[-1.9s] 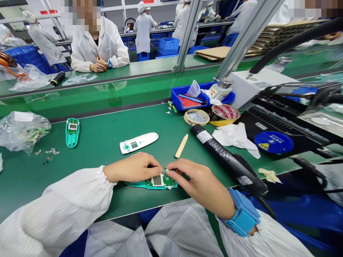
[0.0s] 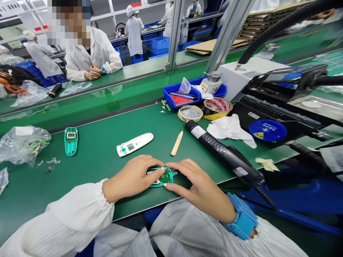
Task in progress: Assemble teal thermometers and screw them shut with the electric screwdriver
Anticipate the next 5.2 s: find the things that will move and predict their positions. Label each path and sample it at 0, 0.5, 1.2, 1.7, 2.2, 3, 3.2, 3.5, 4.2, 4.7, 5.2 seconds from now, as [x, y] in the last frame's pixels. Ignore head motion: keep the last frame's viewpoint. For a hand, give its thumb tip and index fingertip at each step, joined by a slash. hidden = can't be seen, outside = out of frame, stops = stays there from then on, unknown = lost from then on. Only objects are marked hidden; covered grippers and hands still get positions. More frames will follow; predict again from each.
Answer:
wooden-handled pick tool: [177, 143] [177, 143] [176, 153] [217, 164] [210, 181] [206, 178] [205, 178] [204, 177] [202, 174] [207, 172] [200, 172]
right hand: [168, 183]/[164, 167] [168, 184]/[165, 168] [179, 151]/[177, 155] [193, 163]/[188, 163] [185, 173]/[181, 179] [183, 171]/[180, 178] [183, 172]/[179, 178] [181, 171]/[178, 178] [177, 168]/[175, 175] [184, 165]/[178, 173] [181, 166]/[175, 173]

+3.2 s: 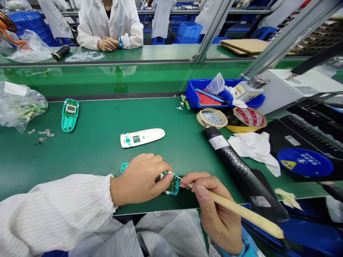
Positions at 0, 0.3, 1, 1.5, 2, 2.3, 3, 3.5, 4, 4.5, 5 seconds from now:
wooden-handled pick tool: [233, 207] [232, 205] [230, 201] [243, 204] [229, 199] [229, 201] [253, 210] [229, 209] [212, 200] stops
left hand: [172, 175]/[170, 176] [172, 175]/[170, 175] [172, 175]/[174, 173] [172, 175]/[173, 174] [172, 176]/[173, 174] [172, 176]/[173, 174] [173, 176]/[174, 174] [172, 203]/[166, 174] [171, 197]/[165, 173] stops
right hand: [198, 187]/[192, 193] [196, 185]/[191, 192] [193, 181]/[188, 188] [206, 182]/[196, 189] [200, 181]/[189, 186] [196, 182]/[189, 188] [213, 183]/[201, 187] [197, 188]/[190, 186] [182, 183]/[176, 180] stops

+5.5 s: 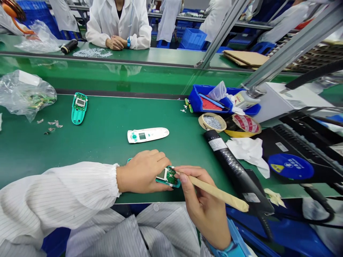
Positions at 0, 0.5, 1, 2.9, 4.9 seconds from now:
teal thermometer body with circuit board: [164, 176] [164, 175] [165, 176] [207, 153] [207, 191]
white thermometer front cover: [148, 135] [148, 135] [148, 135] hidden [311, 227]
wooden-handled pick tool: [213, 191] [230, 191] [228, 195] [203, 144] [203, 144]
left hand: [174, 189]/[168, 170] [176, 190]/[168, 169] [173, 189]/[169, 171] [198, 166]/[214, 149] [203, 180]/[212, 185]
right hand: [182, 175]/[177, 173] [204, 176]/[198, 172] [199, 179]/[195, 173] unknown

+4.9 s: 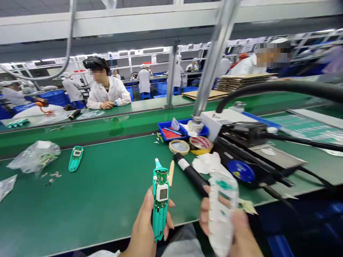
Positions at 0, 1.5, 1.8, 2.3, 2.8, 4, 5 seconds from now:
teal thermometer body with circuit board: [160, 201] [123, 162] [125, 162] [125, 165] [120, 162] [123, 164] [134, 164]
white thermometer front cover: [222, 211] [124, 166] [126, 163] [124, 164] [119, 161] [121, 164] hidden
black electric screwdriver: [196, 177] [196, 177] [196, 177] [196, 177] [196, 177] [209, 188] [220, 127]
left hand: [149, 190]/[170, 198] [128, 172]/[130, 165] [132, 164]/[134, 161] [127, 158]/[130, 162] [128, 158]/[127, 167] [129, 168]/[126, 166] [143, 162]/[144, 161]
right hand: [234, 207]/[209, 193] [127, 132]/[121, 143] [129, 136]/[124, 141] [129, 142]/[126, 145] [125, 143]/[120, 147] [187, 163]/[183, 155] [193, 117]/[201, 117]

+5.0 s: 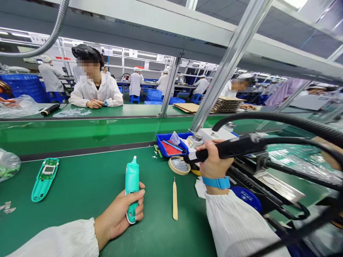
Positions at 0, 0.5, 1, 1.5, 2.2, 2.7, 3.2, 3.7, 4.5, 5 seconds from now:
teal thermometer body with circuit board: [132, 191] [133, 189] [128, 183] [126, 180] [126, 180] [130, 182] [132, 185] stops
black electric screwdriver: [225, 150] [235, 155] [220, 177] [208, 189] [209, 192] [208, 195] [204, 193] [204, 192] [223, 160] [240, 167]
left hand: [144, 190]/[143, 186] [145, 188]/[145, 185] [142, 180]/[140, 182] [141, 183]/[137, 179] [141, 182]/[137, 178] [132, 168]/[140, 181] [132, 169]/[142, 184] [132, 169]/[142, 186] [146, 188]/[144, 185] [145, 187]/[143, 184]
right hand: [207, 139]/[213, 140] [211, 144]/[216, 144] [213, 167]/[215, 165] [193, 178]/[193, 175] [198, 184]/[194, 176] [195, 189]/[189, 178] [174, 186]/[172, 180] [166, 188]/[166, 185] [206, 151]/[211, 151] [212, 152]/[219, 152]

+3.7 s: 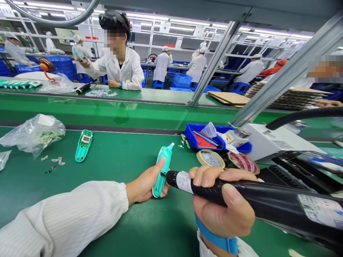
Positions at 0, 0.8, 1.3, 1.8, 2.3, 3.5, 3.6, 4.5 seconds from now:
teal thermometer body with circuit board: [162, 171] [175, 172] [171, 170] [157, 163] [153, 154] [156, 160] [156, 160] [151, 160]
black electric screwdriver: [249, 198] [296, 168] [329, 182] [272, 191] [251, 192] [253, 199] [253, 199] [233, 212]
left hand: [164, 154]/[171, 173] [177, 176]/[173, 173] [177, 175]/[173, 172] [172, 167]/[167, 165] [167, 162]/[160, 156] [172, 166]/[166, 164] [173, 166]/[167, 165] [167, 161]/[162, 164]
right hand: [225, 184]/[224, 181] [270, 151]/[277, 154] [284, 155]/[296, 156] [285, 181]/[276, 175] [265, 182]/[259, 178] [270, 190]/[260, 183] [269, 189]/[260, 184] [235, 209]/[228, 195]

